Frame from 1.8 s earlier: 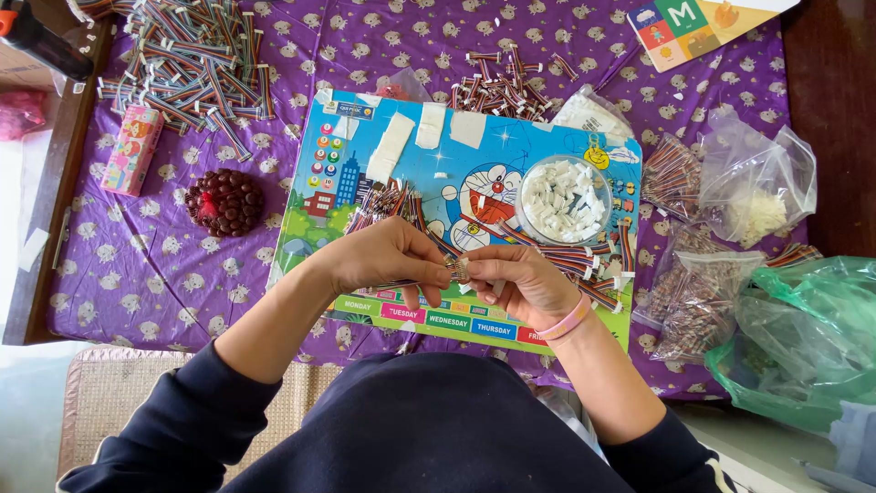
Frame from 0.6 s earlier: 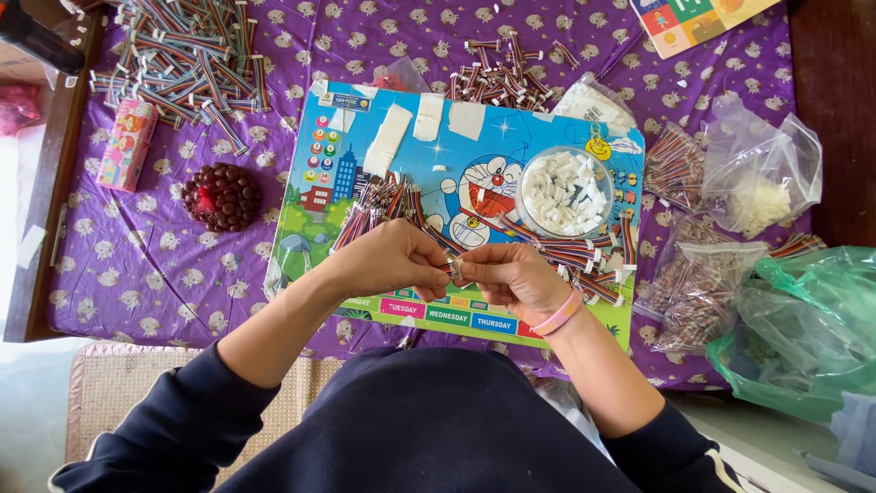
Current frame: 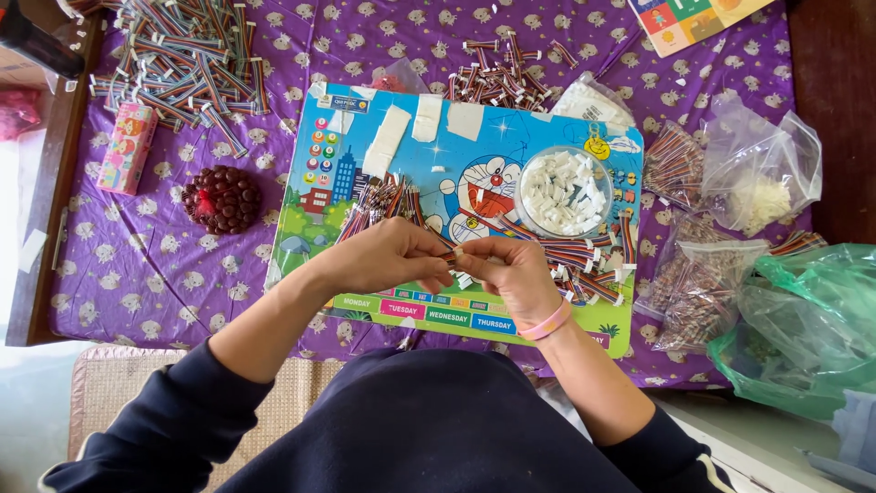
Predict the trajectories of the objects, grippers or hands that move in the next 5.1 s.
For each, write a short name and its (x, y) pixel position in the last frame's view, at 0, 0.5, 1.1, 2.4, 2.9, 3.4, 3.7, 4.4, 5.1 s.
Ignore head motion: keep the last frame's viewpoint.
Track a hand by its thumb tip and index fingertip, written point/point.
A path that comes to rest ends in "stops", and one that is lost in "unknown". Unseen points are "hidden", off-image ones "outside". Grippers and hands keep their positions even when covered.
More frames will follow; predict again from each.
multicolored ribbon cable: (443, 257) (441, 260) (546, 246) hidden hidden hidden hidden hidden hidden
multicolored ribbon cable: hidden hidden (437, 244) (431, 222) (438, 239) (437, 239) (441, 282) (416, 271) (421, 281)
left hand: (447, 267)/(453, 277) (439, 265)/(445, 285) (429, 247)/(411, 259) (441, 228)/(449, 235) (441, 211)/(452, 218) (442, 216)/(454, 224) (465, 258)/(474, 267) (453, 244)/(454, 252) (449, 267)/(458, 276)
right hand: (456, 261)/(457, 251) (449, 264)/(451, 258) (556, 244)/(560, 247) (443, 238)/(448, 256) (441, 266)/(442, 286) (457, 262)/(448, 272) (464, 223)/(455, 234) (469, 227)/(452, 221) (455, 259)/(441, 246)

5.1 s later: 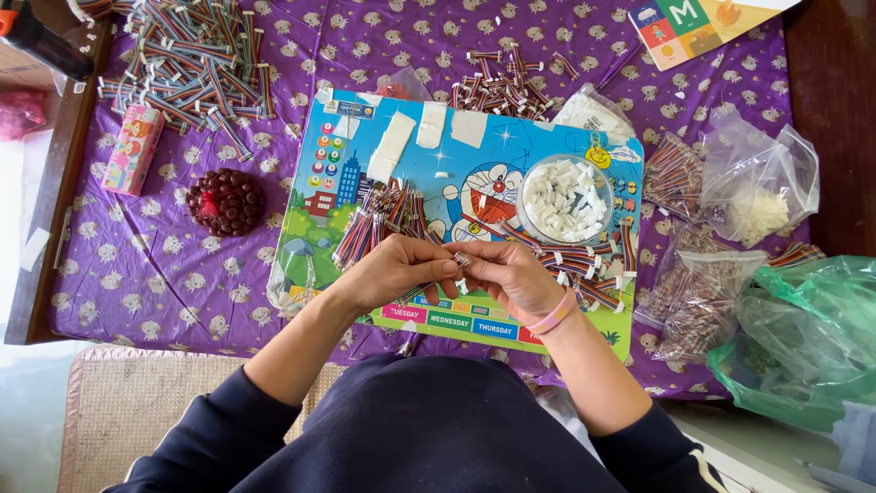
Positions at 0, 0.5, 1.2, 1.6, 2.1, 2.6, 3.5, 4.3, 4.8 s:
multicolored ribbon cable: (427, 281) (434, 257) (428, 254) (425, 254) (423, 258) (428, 250) (442, 224) (449, 234) (441, 242)
left hand: (456, 267)/(464, 276) (467, 250)/(472, 258) (463, 256)/(464, 264) (459, 255)/(461, 261) (459, 260)/(461, 263) (463, 250)/(464, 258) (467, 200)/(464, 227) (472, 212)/(467, 242) (459, 223)/(461, 256)
right hand: (462, 261)/(447, 247) (476, 247)/(467, 240) (487, 242)/(474, 230) (484, 246)/(474, 233) (477, 255)/(471, 244) (474, 248)/(473, 239) (478, 217)/(473, 208) (476, 226)/(474, 213) (477, 233)/(472, 225)

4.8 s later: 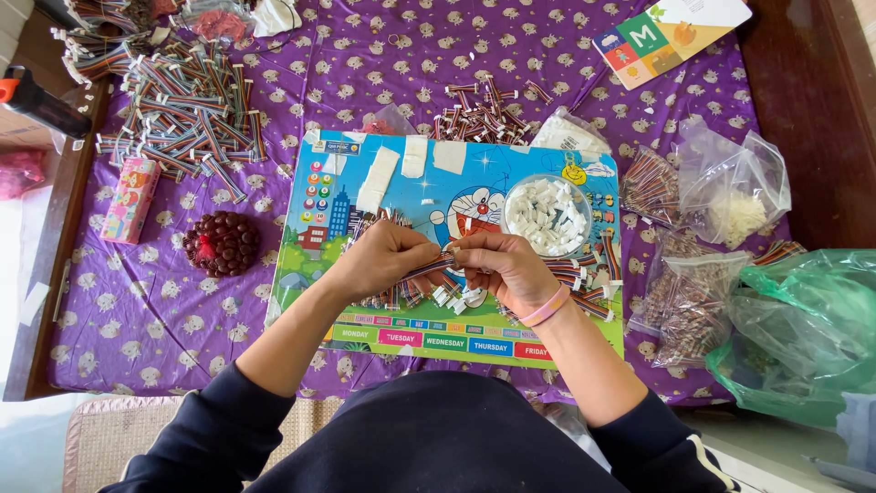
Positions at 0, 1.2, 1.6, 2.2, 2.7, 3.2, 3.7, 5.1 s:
multicolored ribbon cable: (426, 267) (427, 269) (425, 261) (431, 254) (512, 259) hidden hidden hidden
multicolored ribbon cable: hidden hidden hidden hidden hidden (470, 249) (472, 248) (443, 284)
left hand: (440, 248)/(445, 279) (438, 260)/(442, 276) (436, 260)/(437, 276) (439, 262)/(431, 270) (434, 265)/(439, 265) (436, 270)/(449, 263) (452, 255)/(459, 260) (466, 262)/(473, 273)
right hand: (460, 256)/(455, 249) (448, 268)/(449, 259) (443, 267)/(445, 257) (444, 255)/(446, 248) (530, 260)/(533, 254) (505, 258)/(503, 260) (464, 276)/(475, 292) (470, 240)/(458, 246)

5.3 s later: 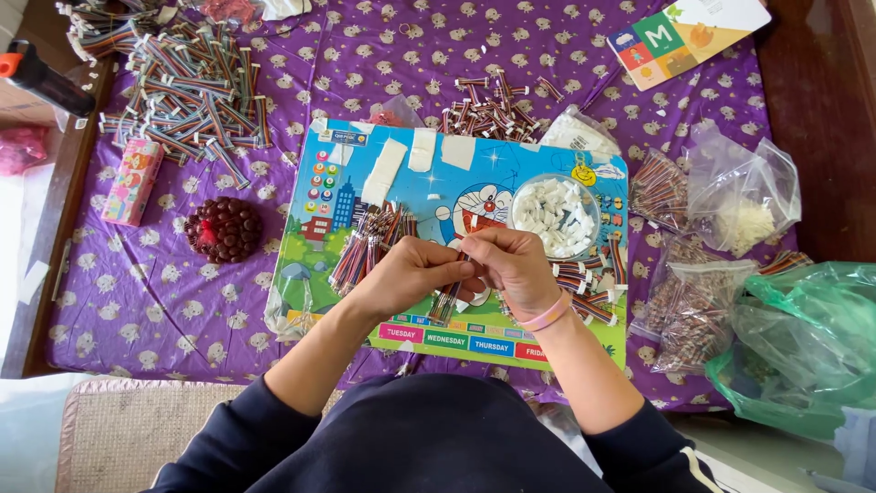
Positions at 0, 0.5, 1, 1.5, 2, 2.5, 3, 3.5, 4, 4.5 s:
multicolored ribbon cable: (448, 289) (426, 275) (423, 287) (419, 294) (412, 297) (409, 302) (408, 303) (409, 303) (426, 292) (436, 281)
left hand: (479, 270)/(475, 292) (458, 249)/(461, 257) (452, 279)/(460, 284) (445, 298)/(449, 303) (444, 292)/(446, 297) (444, 297)/(446, 301) (440, 299)/(447, 301) (441, 301)/(446, 301) (447, 292)/(453, 297) (442, 276)/(450, 293)
right hand: (461, 243)/(455, 241) (475, 241)/(459, 223) (468, 281)/(458, 265) (466, 283)/(456, 275) (468, 283)/(458, 274) (467, 285)/(456, 275) (461, 294)/(454, 285) (457, 296)/(450, 287) (455, 291)/(455, 281) (455, 275)/(455, 266)

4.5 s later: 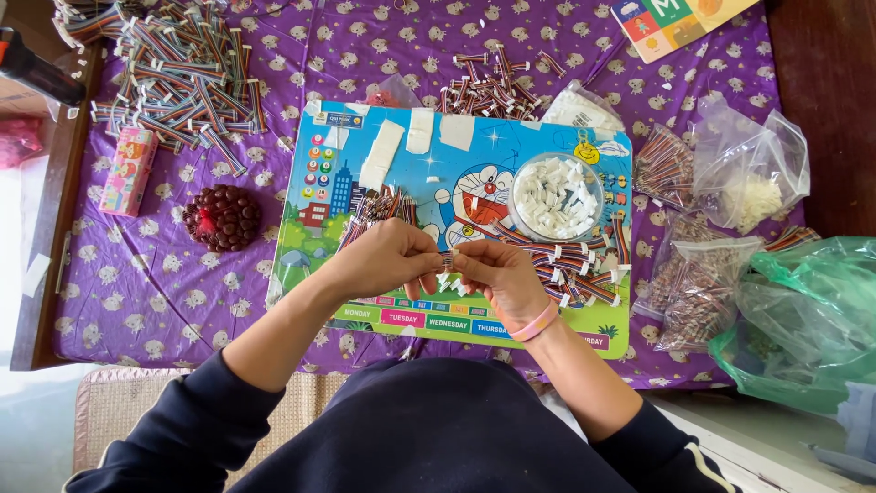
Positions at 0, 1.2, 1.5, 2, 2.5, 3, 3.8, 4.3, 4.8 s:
multicolored ribbon cable: (433, 266) (449, 238) (451, 244) (452, 245) (470, 236) hidden hidden hidden hidden
multicolored ribbon cable: hidden hidden hidden hidden hidden hidden (424, 260) (410, 238) (383, 226)
handful of small white connectors: (456, 283) (456, 283) (456, 283) (456, 283) (456, 283) (458, 278) (453, 279) (458, 278) (469, 250)
left hand: (438, 261)/(447, 278) (451, 247)/(435, 247) (453, 252)/(439, 253) (453, 253)/(439, 254) (459, 239)/(457, 245) (422, 252)/(423, 247) (421, 268)/(428, 256) (418, 242)/(419, 236) (383, 233)/(395, 231)
right hand: (452, 259)/(453, 250) (459, 242)/(458, 236) (463, 248)/(459, 241) (462, 251)/(460, 244) (484, 243)/(484, 237) (457, 263)/(479, 238) (429, 282)/(448, 275) (435, 278)/(448, 281) (466, 212)/(463, 234)

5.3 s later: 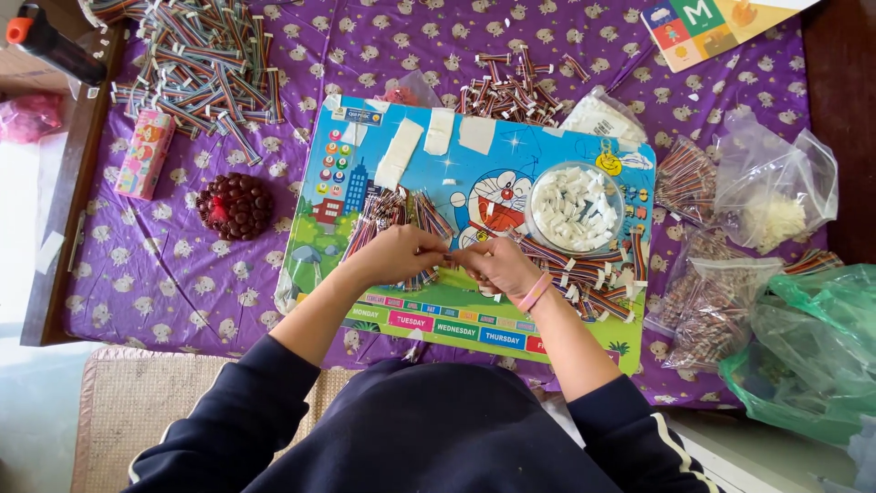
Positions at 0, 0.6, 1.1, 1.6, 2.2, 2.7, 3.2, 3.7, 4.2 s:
multicolored ribbon cable: (435, 253) (445, 251) (450, 269) (429, 265) (431, 279) (433, 284) (431, 282) (427, 283) (420, 277)
handful of small white connectors: (482, 270) (481, 272) (496, 264) (494, 262) (482, 279) (480, 278) (486, 284) (495, 282) (504, 279)
left hand: (445, 260)/(451, 258) (465, 238)/(464, 257) (464, 248)/(476, 251) (454, 243)/(459, 246) (464, 269)/(470, 273) (453, 280)/(461, 282) (454, 277)/(463, 279) (455, 275)/(461, 280) (446, 278)/(448, 283)
right hand: (448, 254)/(458, 272) (459, 257)/(458, 259) (473, 232)/(468, 247) (484, 228)/(461, 229) (466, 255)/(459, 247) (469, 249)/(460, 246) (463, 265)/(457, 244) (464, 277)/(456, 264) (471, 270)/(463, 259)

